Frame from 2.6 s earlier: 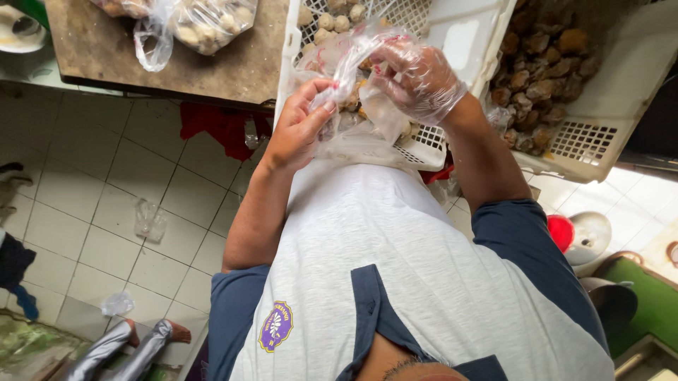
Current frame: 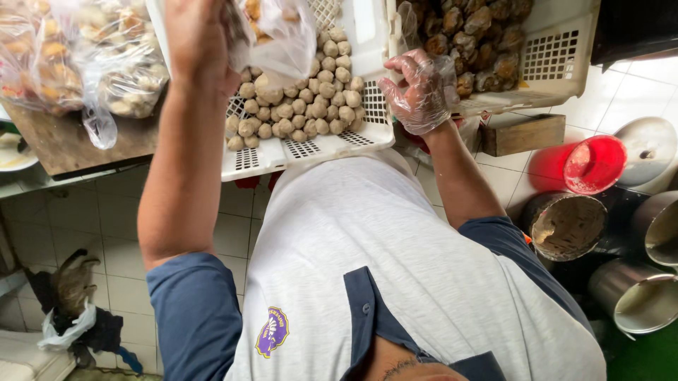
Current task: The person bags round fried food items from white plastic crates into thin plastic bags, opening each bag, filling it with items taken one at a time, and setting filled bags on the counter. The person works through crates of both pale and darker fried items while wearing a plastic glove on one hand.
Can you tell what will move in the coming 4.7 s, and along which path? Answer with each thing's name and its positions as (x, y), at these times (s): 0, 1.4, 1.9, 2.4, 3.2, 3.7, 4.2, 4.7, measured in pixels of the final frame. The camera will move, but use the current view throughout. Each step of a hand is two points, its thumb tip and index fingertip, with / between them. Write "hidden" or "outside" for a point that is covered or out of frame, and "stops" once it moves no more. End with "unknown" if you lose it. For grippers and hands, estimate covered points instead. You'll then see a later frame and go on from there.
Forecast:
large pale round meatball: hidden (263, 85) (263, 85) (263, 85) (262, 10) hidden hidden hidden
right hand: (380, 78)/(385, 63) (410, 80)/(416, 72) (419, 86)/(422, 80) (401, 79)/(410, 70) (275, 24)/(272, 29) unknown

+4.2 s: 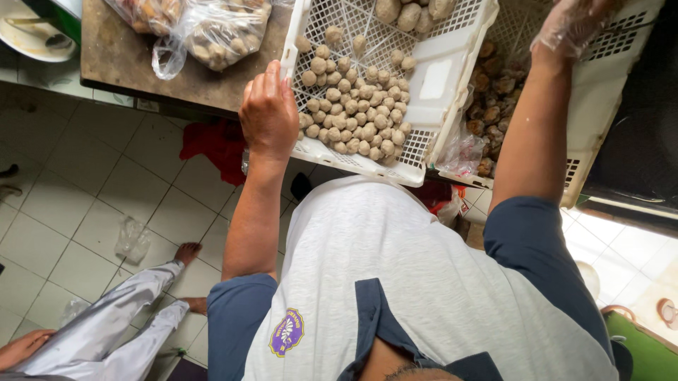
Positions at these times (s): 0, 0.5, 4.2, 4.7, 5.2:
thin clear bag with red print: hidden (496, 66) (546, 81) (540, 87) (526, 93)
right hand: outside (554, 93)/(559, 91) (576, 130)/(580, 89) (578, 122)/(573, 83) (558, 124)/(547, 100)

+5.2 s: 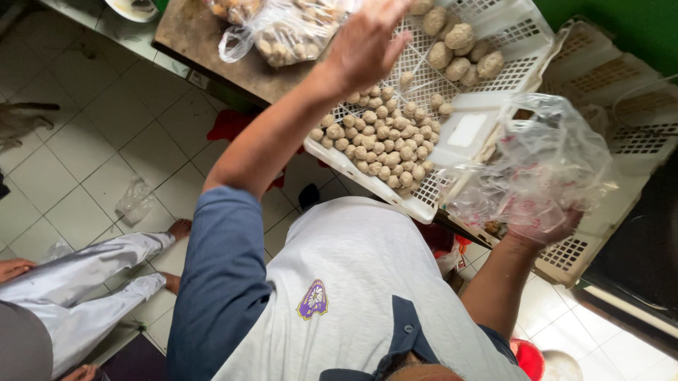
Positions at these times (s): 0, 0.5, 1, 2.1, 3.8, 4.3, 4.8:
thin clear bag with red print: (551, 167) (471, 193) (437, 179) (404, 123) (389, 125) (392, 125) (389, 134)
left hand: (415, 29)/outside (419, 183)/(437, 170) (354, 200)/(365, 183) (354, 84)/(349, 95) (355, 139)/(349, 140) (355, 143)/(349, 142) (353, 147)/(347, 149)
right hand: (575, 205)/(569, 179) (518, 180)/(505, 183) (481, 182)/(519, 174) (405, 125)/(410, 133) unknown

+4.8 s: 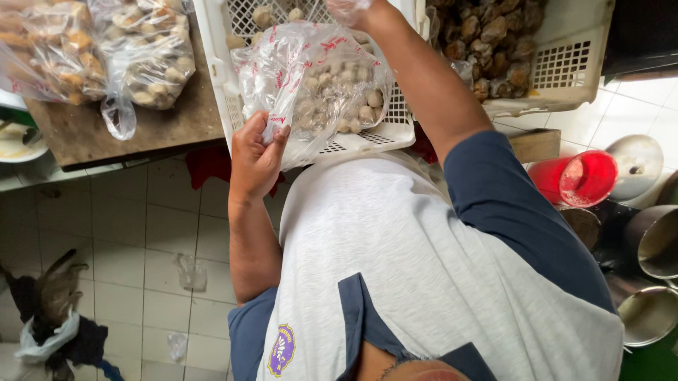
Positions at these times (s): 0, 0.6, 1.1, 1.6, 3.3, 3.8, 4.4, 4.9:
crumpled clear plastic bag with scraps: (462, 74) (462, 74) (455, 64) outside hidden hidden hidden hidden
left hand: (286, 124)/(284, 130) (271, 123)/(280, 119) (257, 128)/(264, 121) (257, 124)/(261, 115) (309, 138)/(297, 140) (309, 140)/(297, 140) (307, 141)/(298, 142) (299, 133)/(290, 130)

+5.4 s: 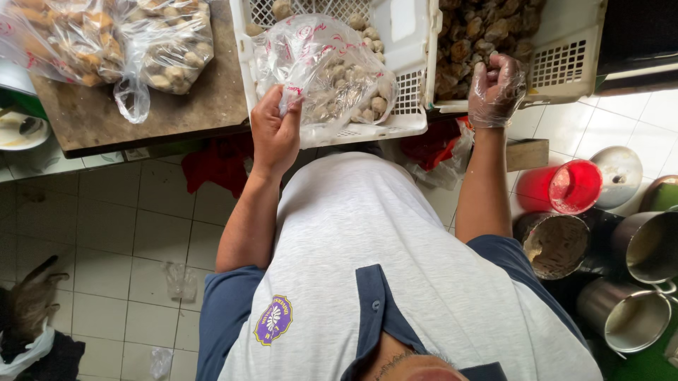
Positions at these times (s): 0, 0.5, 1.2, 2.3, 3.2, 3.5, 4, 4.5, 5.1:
thin clear bag with red print: (321, 72) (316, 73) (319, 58) (315, 64) (316, 68) (317, 60) (315, 62) (334, 76) (325, 66)
left hand: (299, 96)/(304, 95) (309, 109)/(312, 112) (307, 99)/(307, 97) (306, 109)/(307, 105) (326, 115)/(309, 121) (315, 101)/(310, 99) (312, 95)/(311, 94) (334, 142)/(337, 142) (325, 109)/(323, 113)
right hand: (486, 57)/(498, 49) (481, 64)/(492, 57) (455, 141)/(484, 97) (384, 32)/(385, 14) (374, 27)/(375, 11) (372, 7)/outside (383, 36)/(372, 40) (370, 16)/(370, 20) outside

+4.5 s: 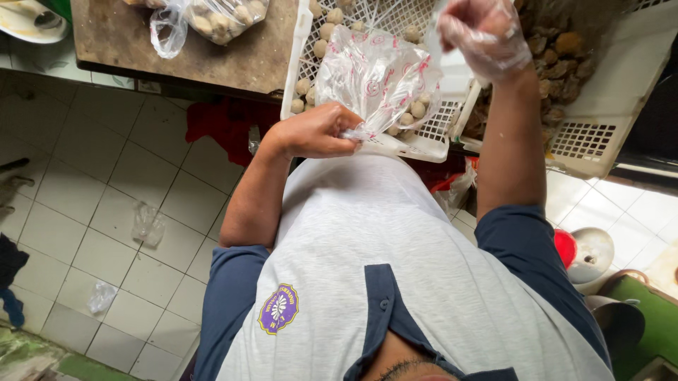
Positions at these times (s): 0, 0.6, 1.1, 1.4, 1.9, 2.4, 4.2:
thin clear bag with red print: (376, 83) (371, 70) (383, 50) (413, 25) (405, 58) (410, 53) (404, 20)
left hand: (355, 145)/(357, 146) (357, 111)/(354, 114) (346, 65)/(352, 65) outside/(371, 3) (380, 92)/(386, 91) (375, 69)/(381, 67) outside
right hand: (429, 36)/(428, 40) (418, 4)/(417, 9) (405, 53)/(413, 14) (457, 31)/(483, 12) (381, 17)/(388, 20) outside (380, 56)/(367, 53)

